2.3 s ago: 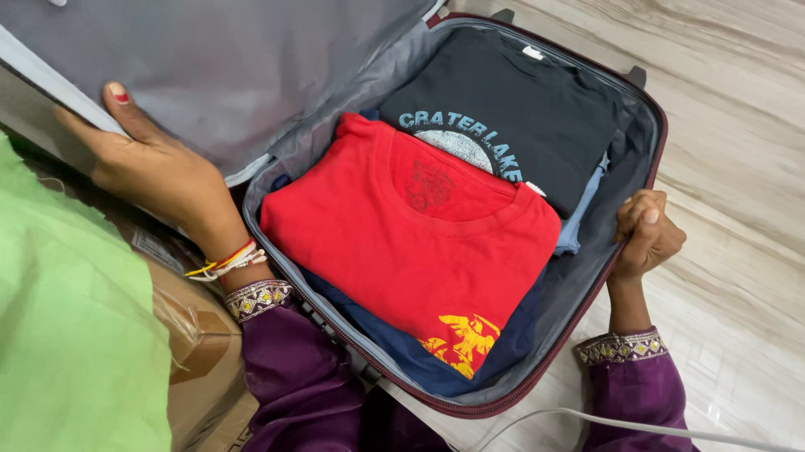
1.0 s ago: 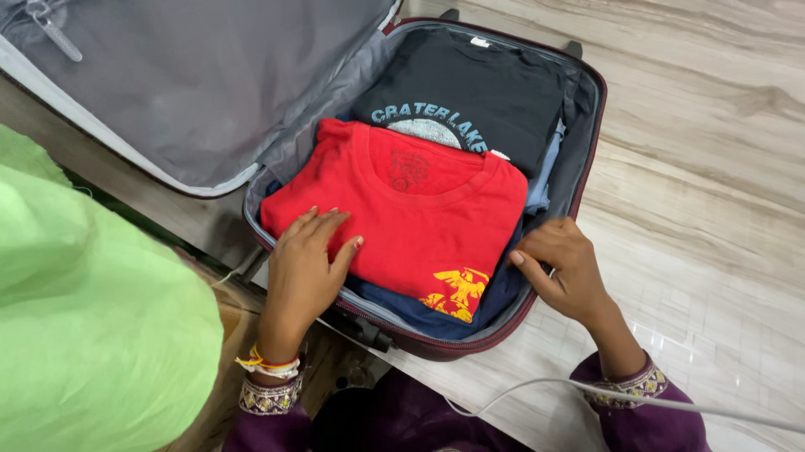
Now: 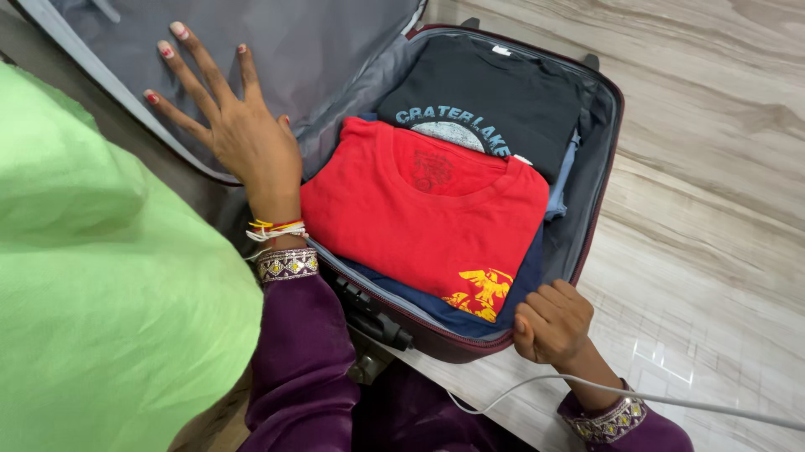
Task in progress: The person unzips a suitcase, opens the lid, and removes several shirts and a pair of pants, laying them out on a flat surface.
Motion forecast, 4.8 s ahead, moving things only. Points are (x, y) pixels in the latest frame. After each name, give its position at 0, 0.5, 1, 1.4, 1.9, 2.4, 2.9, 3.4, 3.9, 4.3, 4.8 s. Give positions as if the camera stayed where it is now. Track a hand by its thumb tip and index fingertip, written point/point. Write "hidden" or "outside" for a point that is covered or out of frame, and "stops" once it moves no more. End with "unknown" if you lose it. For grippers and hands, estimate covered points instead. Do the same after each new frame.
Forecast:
maroon suitcase with grey lining: (447, 195) (486, 141) stops
red T-shirt with yellow emblem: (428, 216) (428, 216) (422, 210) (429, 210) (429, 203) (428, 202) (411, 181) (423, 188) (641, 241) (681, 261) (631, 272)
left hand: (285, 122)/(248, 53) (360, 168)/(342, 158) (356, 174)/(308, 175) (364, 179)/(325, 174) (345, 156)/(322, 158) (347, 176)/(311, 173) (345, 197)/(408, 190) (349, 174)/(358, 159) (578, 240)/(572, 208) (628, 280)/(609, 250) (587, 285)/(548, 249)
right hand: (515, 308)/(525, 319) (511, 282)/(529, 280) (481, 222)/(536, 173) (478, 245)/(522, 174) (484, 227)/(507, 199) (480, 266)/(483, 229) (527, 171)/(518, 144) (516, 198)/(503, 186) outside/(769, 204) (777, 312)/(792, 264) (669, 289)/(687, 264)

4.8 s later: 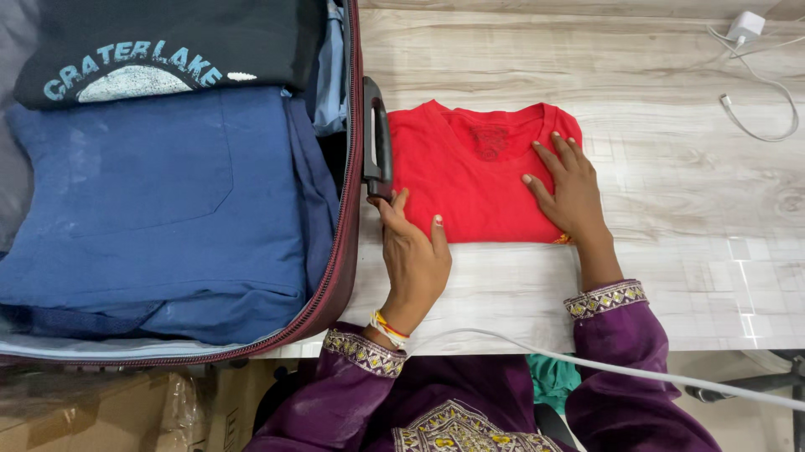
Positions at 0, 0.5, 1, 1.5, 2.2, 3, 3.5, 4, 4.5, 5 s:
red T-shirt with yellow emblem: (484, 176) (486, 175) (483, 198) (482, 195) (506, 215) (543, 298) (597, 342) (500, 176) (503, 166) (490, 163)
left hand: (438, 216)/(383, 191) (465, 185)/(453, 148) (422, 164)/(423, 125) (394, 127)/(393, 110) (470, 232)/(455, 216) (394, 356)/(386, 349) (302, 287)/(302, 248) (414, 10)/outside (495, 158)/(478, 109) (471, 150)/(461, 112)
right hand: (528, 175)/(540, 140) (519, 190)/(531, 146) (556, 156)/(557, 136) (550, 147)/(558, 136) (596, 208)/(590, 190) (767, 326)/(748, 319) unknown

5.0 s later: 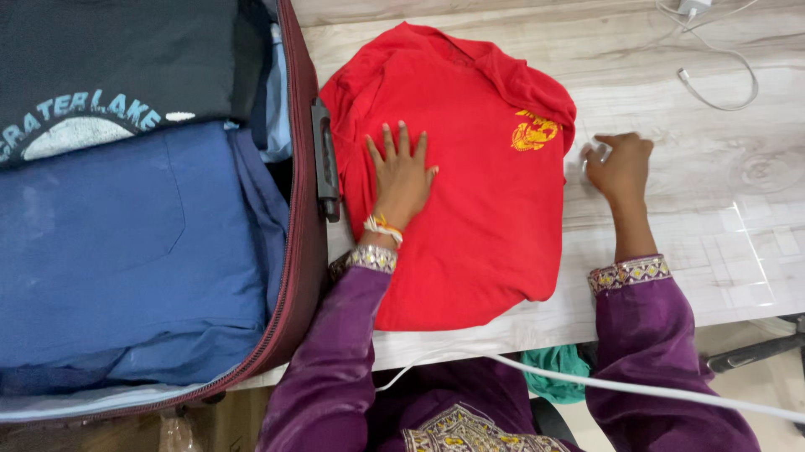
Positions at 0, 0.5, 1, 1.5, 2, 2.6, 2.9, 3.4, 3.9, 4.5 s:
red T-shirt with yellow emblem: (465, 182) (466, 176) (471, 195) (484, 218) (480, 210) (487, 206) (480, 209) (485, 211) (492, 213) (555, 156)
left hand: (445, 170)/(430, 132) (498, 296)/(502, 274) (495, 306)/(470, 302) (438, 328)/(437, 292) (503, 275)/(499, 217) (512, 274)/(505, 223) (505, 291)/(502, 240) (509, 298)/(509, 249) (507, 287)/(500, 250) (575, 266)/(575, 220)
right hand: (586, 145)/(595, 129) (570, 130)/(570, 113) (591, 166)/(621, 142) (536, 283)/(529, 260) (528, 127)/(530, 87) (453, 175)/(465, 129) (500, 142)/(502, 110) (545, 86)/(555, 54) (458, 217)/(485, 162) (566, 131)/(571, 99)

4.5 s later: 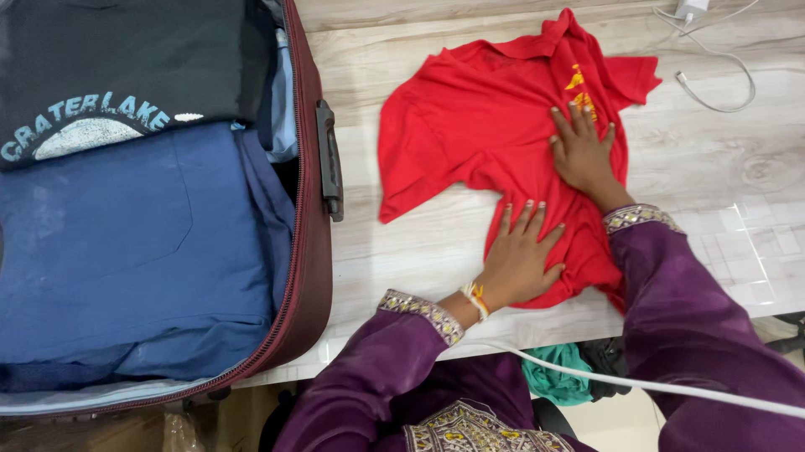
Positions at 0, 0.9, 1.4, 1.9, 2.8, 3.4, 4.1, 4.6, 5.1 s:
red T-shirt with yellow emblem: (541, 163) (596, 138) (612, 160) (612, 178) (583, 157) stops
black Crater Lake T-shirt: (126, 65) (126, 65) (126, 65) (126, 65) (59, 40) (70, 41) (99, 51) (110, 49) (139, 63)
left hand: (563, 270)/(562, 225) (593, 274)/(588, 246) (603, 320)/(606, 276) (552, 357)/(577, 321) outside (12, 77)/(81, 142) outside (23, 109)/(25, 100) (63, 108)/(47, 91)
right hand: (551, 141)/(555, 109) (536, 87)/(535, 61) (541, 168)/(546, 131) (526, 211)/(532, 170) (101, 72)/(98, 37) (148, 70)/(123, 52) (120, 188)/(100, 160) outside outside

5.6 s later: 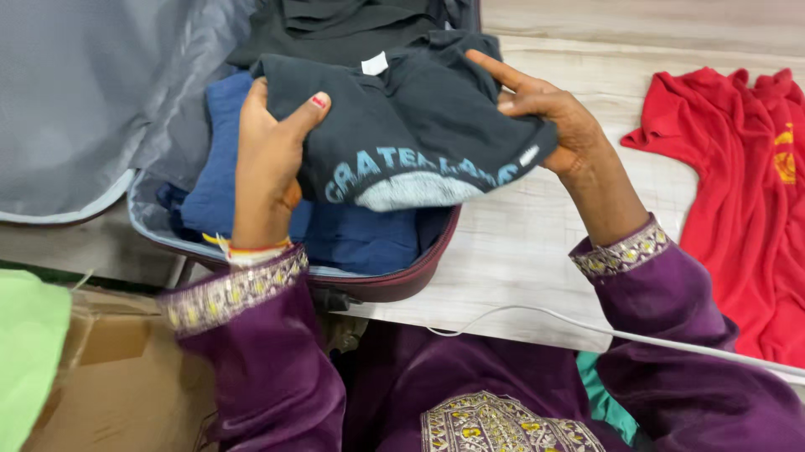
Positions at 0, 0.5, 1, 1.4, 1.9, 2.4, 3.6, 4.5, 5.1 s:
black Crater Lake T-shirt: (402, 128) (598, 223) (563, 225) (552, 216) (561, 215) (569, 221) (640, 234) (562, 192) (551, 225)
left hand: (326, 98)/(295, 69) (536, 219)/(523, 160) (533, 225)/(527, 186) (506, 177)/(512, 148) (492, 160)/(499, 139) (549, 221)/(532, 203) (521, 156)/(506, 139) (521, 219)/(523, 190) (537, 236)/(547, 206)
right hand: (508, 106)/(471, 54) (661, 221)/(660, 185) (611, 207)/(620, 182) (616, 172)/(619, 152) (618, 176)/(626, 155) (653, 195)/(651, 177) outside (592, 174)/(594, 158) (587, 135)/(585, 139)

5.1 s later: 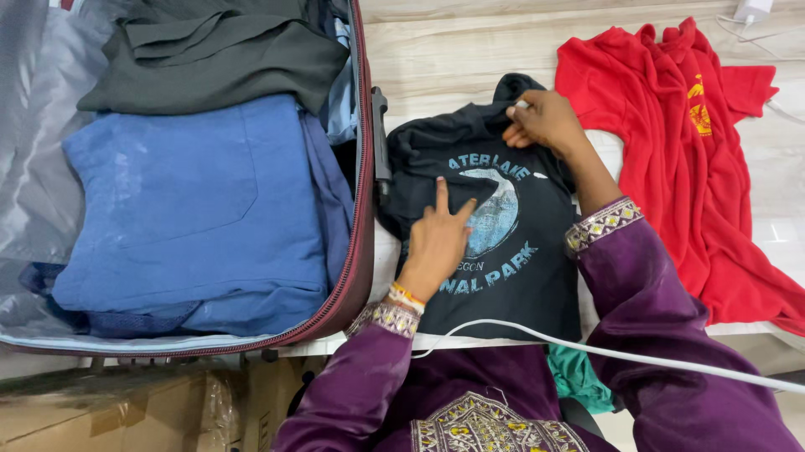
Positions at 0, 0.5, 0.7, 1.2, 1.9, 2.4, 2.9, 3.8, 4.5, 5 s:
black Crater Lake T-shirt: (484, 211) (485, 205) (480, 180) (487, 183) (498, 172) (510, 202) (495, 221) (495, 197) (499, 187) (508, 198)
left hand: (466, 230)/(472, 198) (497, 224)/(504, 191) (458, 176)/(456, 142) (400, 307)/(390, 272) (410, 222)/(409, 209) (425, 246)/(425, 211) (485, 217)/(475, 174) (443, 224)/(411, 222) (402, 194)/(416, 185) (461, 244)/(442, 212)
right hand: (506, 112)/(506, 115) (525, 146)/(525, 121) (546, 155)/(548, 124) (580, 293)/(577, 255) (616, 233)/(616, 224) (612, 235)/(615, 218) (524, 181)/(526, 150) (567, 140)/(587, 151) (588, 150)/(551, 152) (575, 182)/(601, 158)

